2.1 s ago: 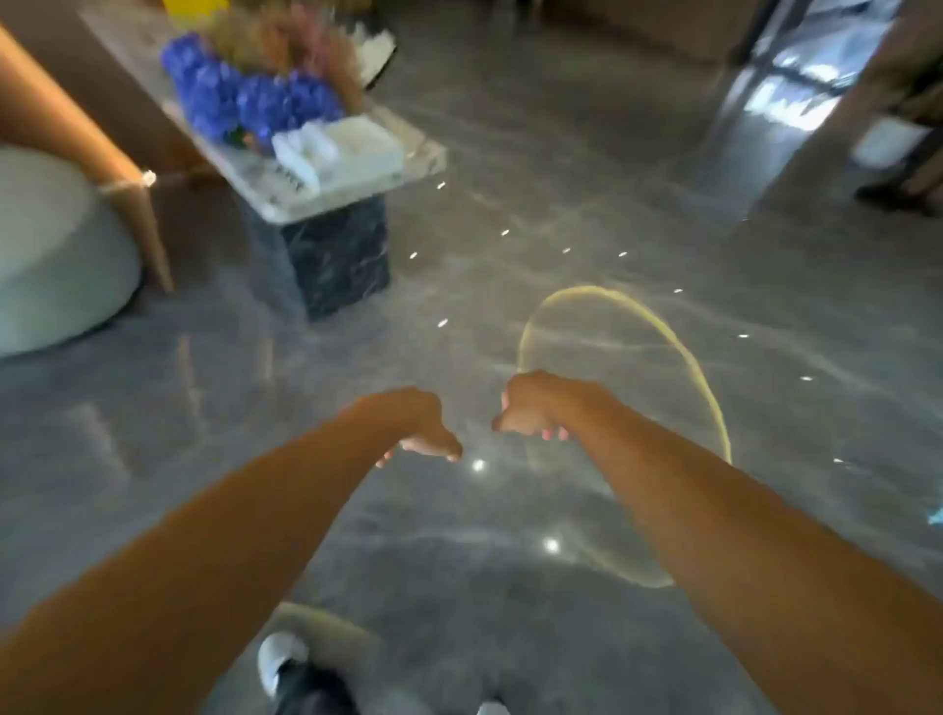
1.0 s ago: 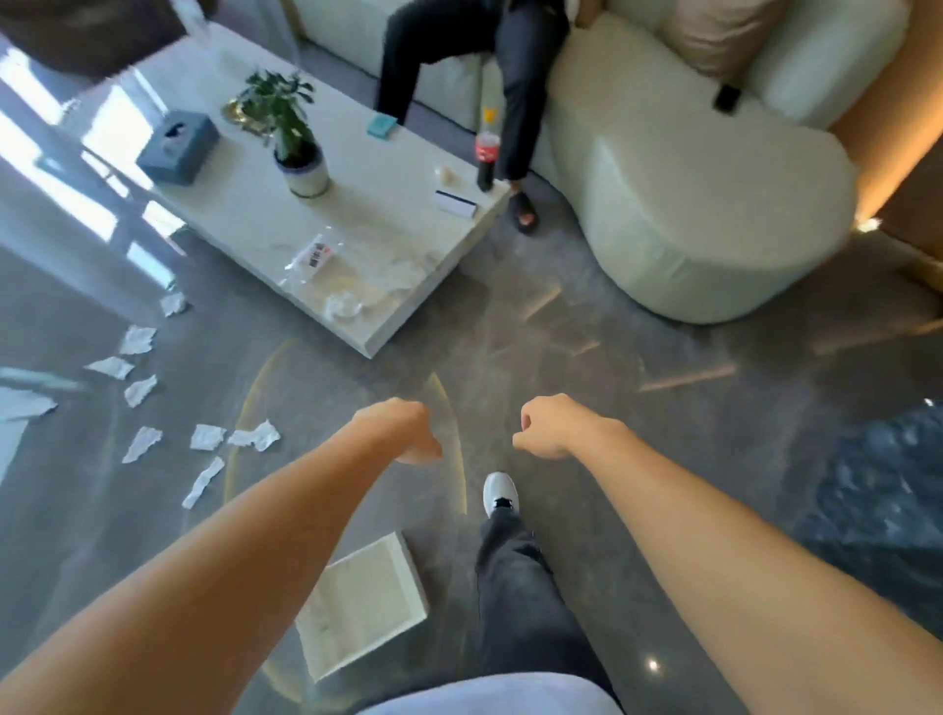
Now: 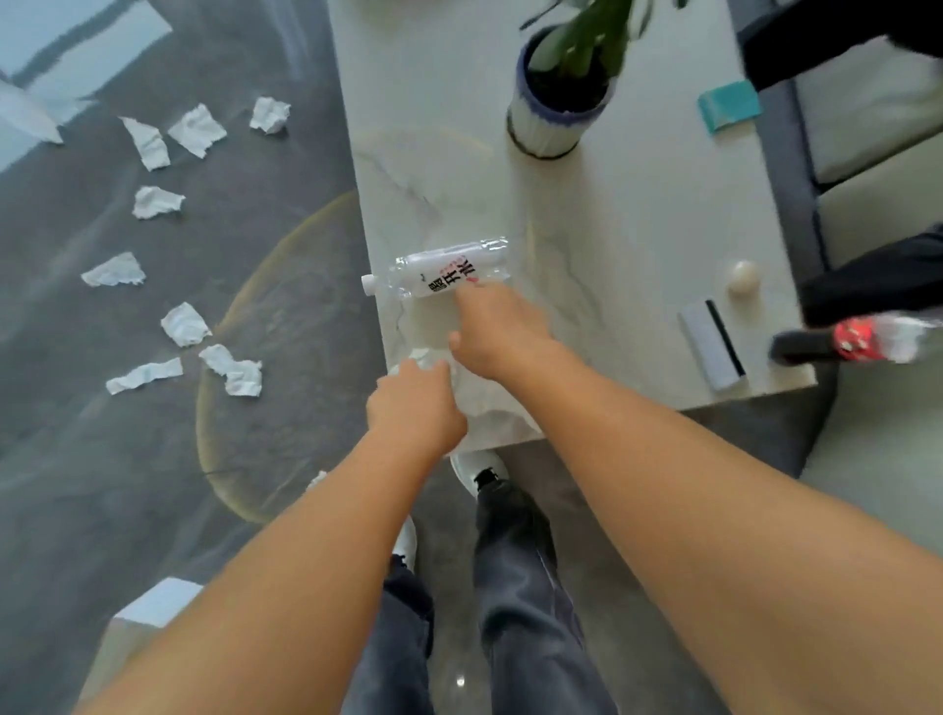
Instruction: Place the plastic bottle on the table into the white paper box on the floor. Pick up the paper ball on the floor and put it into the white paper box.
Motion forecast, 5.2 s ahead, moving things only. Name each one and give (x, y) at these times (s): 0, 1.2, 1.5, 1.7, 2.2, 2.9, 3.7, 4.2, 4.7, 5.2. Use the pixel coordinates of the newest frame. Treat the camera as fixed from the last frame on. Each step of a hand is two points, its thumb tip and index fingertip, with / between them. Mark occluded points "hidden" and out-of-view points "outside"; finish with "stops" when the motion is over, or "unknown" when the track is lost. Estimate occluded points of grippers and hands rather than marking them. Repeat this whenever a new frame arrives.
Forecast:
clear plastic water bottle: (441, 270) (204, 675) (189, 668) (194, 659) (190, 643) stops
crumpled white tissue ball: (420, 361) outside outside hidden hidden hidden hidden hidden hidden hidden
crumpled white paper: (317, 481) (317, 481) (317, 481) (317, 481) (317, 481) (317, 481) (300, 478) (261, 561) (168, 714) hidden
crumpled white paper: (243, 379) (243, 379) (243, 379) (243, 379) (243, 379) (243, 379) (223, 399) (196, 543) outside hidden
left hand: (446, 407)/(440, 381) outside outside outside (194, 671)/(190, 650) (227, 450)/(218, 435) (235, 417)/(240, 410) (183, 628)/(187, 612) outside outside
right hand: (464, 332)/(460, 306) outside/(193, 677) outside/(181, 678) (185, 709)/(195, 656) (268, 607)/(282, 573) (277, 493)/(281, 457) (310, 471)/(308, 472) (267, 546)/(259, 549) (182, 708)/(176, 703) outside/(137, 713)

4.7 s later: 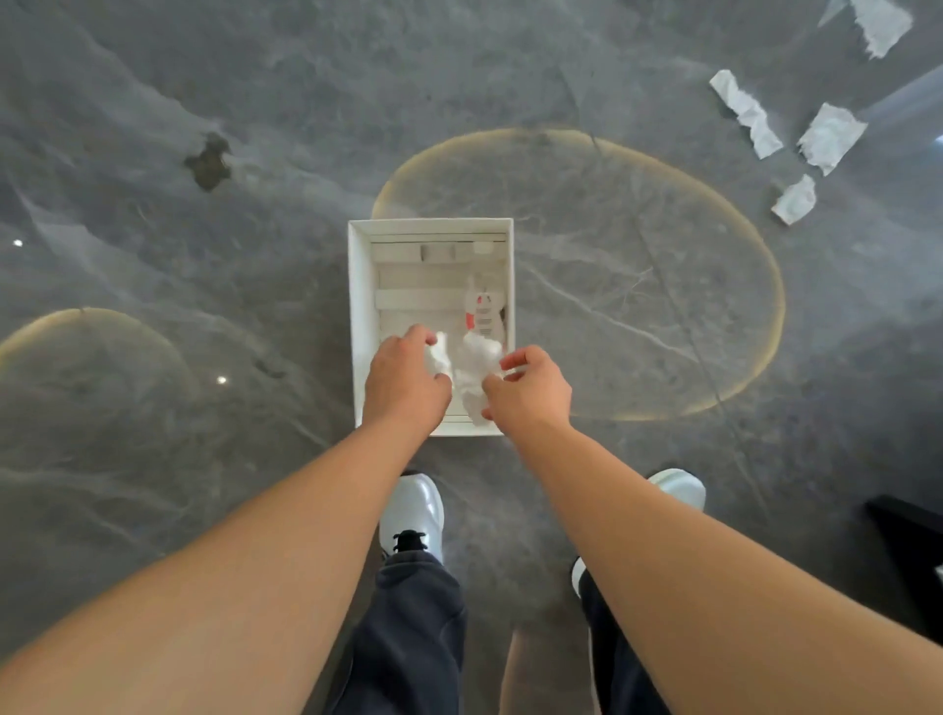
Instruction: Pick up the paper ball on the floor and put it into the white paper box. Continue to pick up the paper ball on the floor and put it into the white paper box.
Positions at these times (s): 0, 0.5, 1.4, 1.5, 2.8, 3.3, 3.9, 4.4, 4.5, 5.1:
small white paper scrap: (794, 200) (794, 200) (794, 200) (794, 200) (753, 234) (510, 363) hidden hidden hidden hidden
long white paper strip: (746, 112) (746, 112) (746, 112) (746, 112) (639, 235) (464, 356) hidden hidden hidden hidden
left hand: (433, 372)/(433, 341) (334, 345)/(349, 328) (893, 96)/(890, 93) (871, 73)/(870, 65) (627, 241)/(633, 245) (436, 372)/(438, 367) (516, 309)/(509, 288) outside outside (878, 13)/(903, 5)
right hand: (496, 379)/(501, 368) (522, 356)/(527, 341) outside outside (781, 215)/(762, 210) (523, 370)/(503, 361) (641, 301)/(619, 265) outside outside (864, 59)/(888, 62)

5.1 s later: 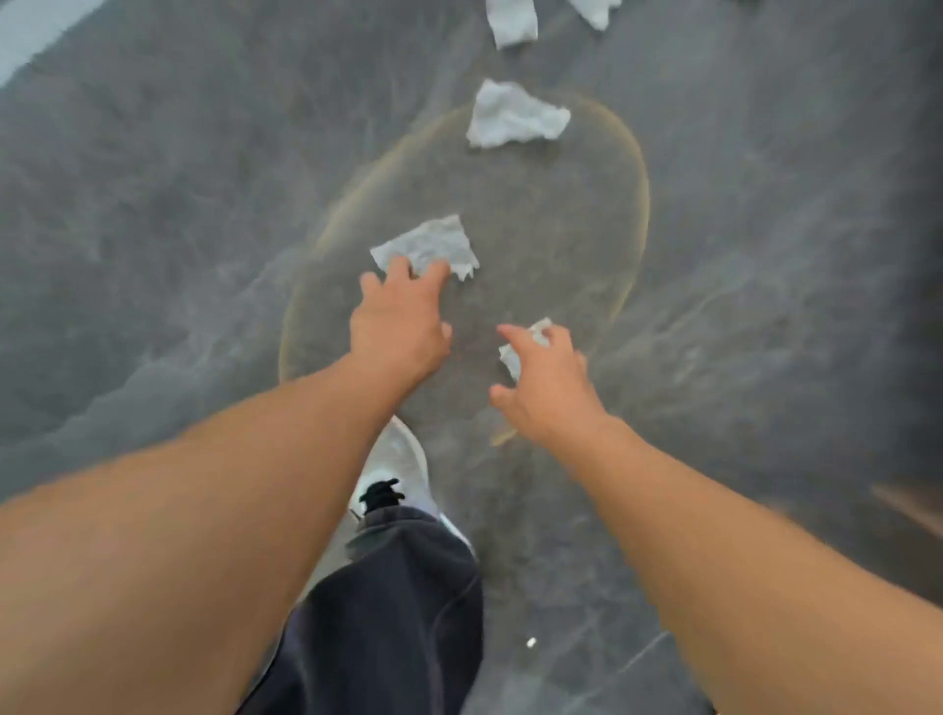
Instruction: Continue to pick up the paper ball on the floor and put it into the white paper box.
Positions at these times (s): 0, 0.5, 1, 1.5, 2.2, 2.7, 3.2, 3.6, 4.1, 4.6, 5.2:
square white paper scrap: (523, 349) (487, 402) outside outside outside hidden hidden hidden hidden hidden hidden
torn white paper scrap: (427, 246) (438, 298) (473, 586) outside outside hidden hidden hidden hidden hidden hidden
crumpled white paper scrap: (516, 115) (516, 115) (516, 115) (516, 115) (516, 115) (516, 115) (516, 115) (516, 115) (516, 115) (553, 76) (585, 254)
pointed white paper scrap: (511, 19) (511, 19) (511, 19) (511, 19) (511, 19) (511, 19) (511, 19) (511, 19) (511, 19) (526, 2) (442, 59)
left hand: (438, 323)/(439, 273) (415, 291)/(423, 285) (437, 560)/(450, 553) outside outside outside (622, 230)/(668, 167) outside (525, 14)/outside outside (426, 23)/(464, 39)
right hand: (492, 386)/(501, 327) (502, 408)/(497, 397) outside outside outside outside (754, 499)/(761, 455) outside (489, 94)/(504, 58) (590, 80)/(584, 55) (615, 296)/(639, 263)

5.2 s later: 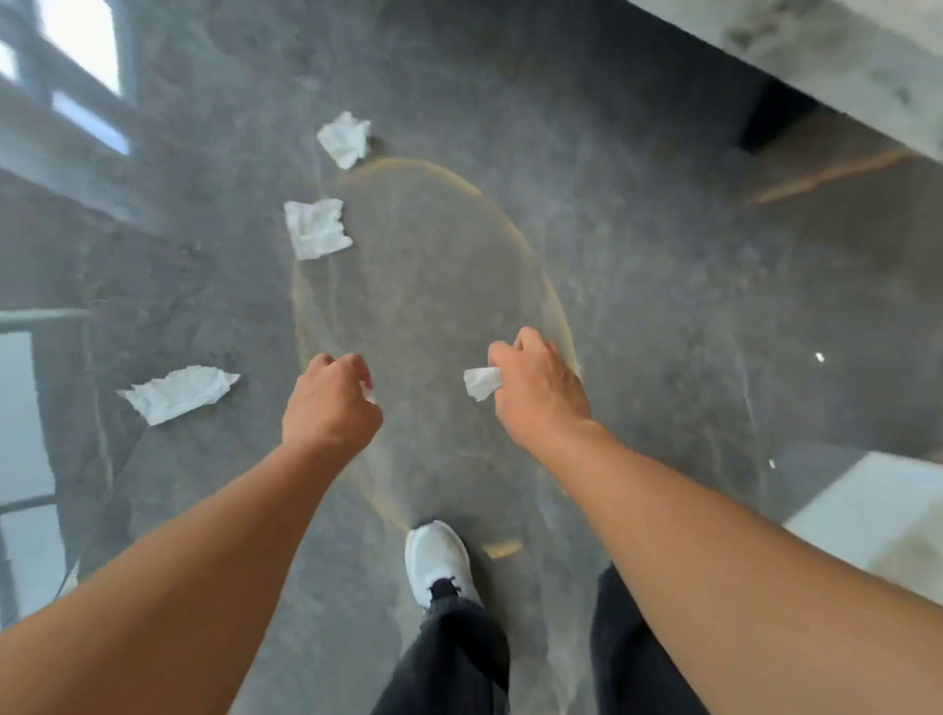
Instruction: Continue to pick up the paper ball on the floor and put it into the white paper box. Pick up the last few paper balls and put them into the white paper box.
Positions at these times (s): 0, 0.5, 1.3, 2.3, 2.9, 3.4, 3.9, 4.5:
crumpled white paper scrap: (482, 382) (813, 508) hidden hidden hidden hidden hidden hidden
pointed white paper scrap: (368, 394) (727, 517) hidden hidden hidden hidden hidden hidden
square torn white paper: (317, 229) (317, 229) (317, 229) (317, 229) (317, 229) (322, 205) (341, 189) (424, 316)
crumpled white paper wad: (343, 139) (343, 139) (343, 139) (343, 139) (343, 139) (343, 139) (353, 176) (432, 310)
oblong white paper piece: (180, 394) (180, 394) (180, 394) (180, 394) (180, 394) (197, 339) (243, 235) (224, 288)
left hand: (360, 401)/(369, 384) (712, 519)/(723, 505) (910, 598)/(909, 554) (227, 515)/(217, 480) (218, 372)/(175, 349) (241, 334)/(234, 327) (271, 258)/(271, 246) (261, 326)/(269, 308)
right hand: (506, 385)/(498, 367) (855, 533)/(845, 517) outside (355, 419)/(363, 377) (281, 267)/(278, 233) (314, 212)/(316, 215) (342, 187)/(338, 177) (433, 324)/(423, 302)

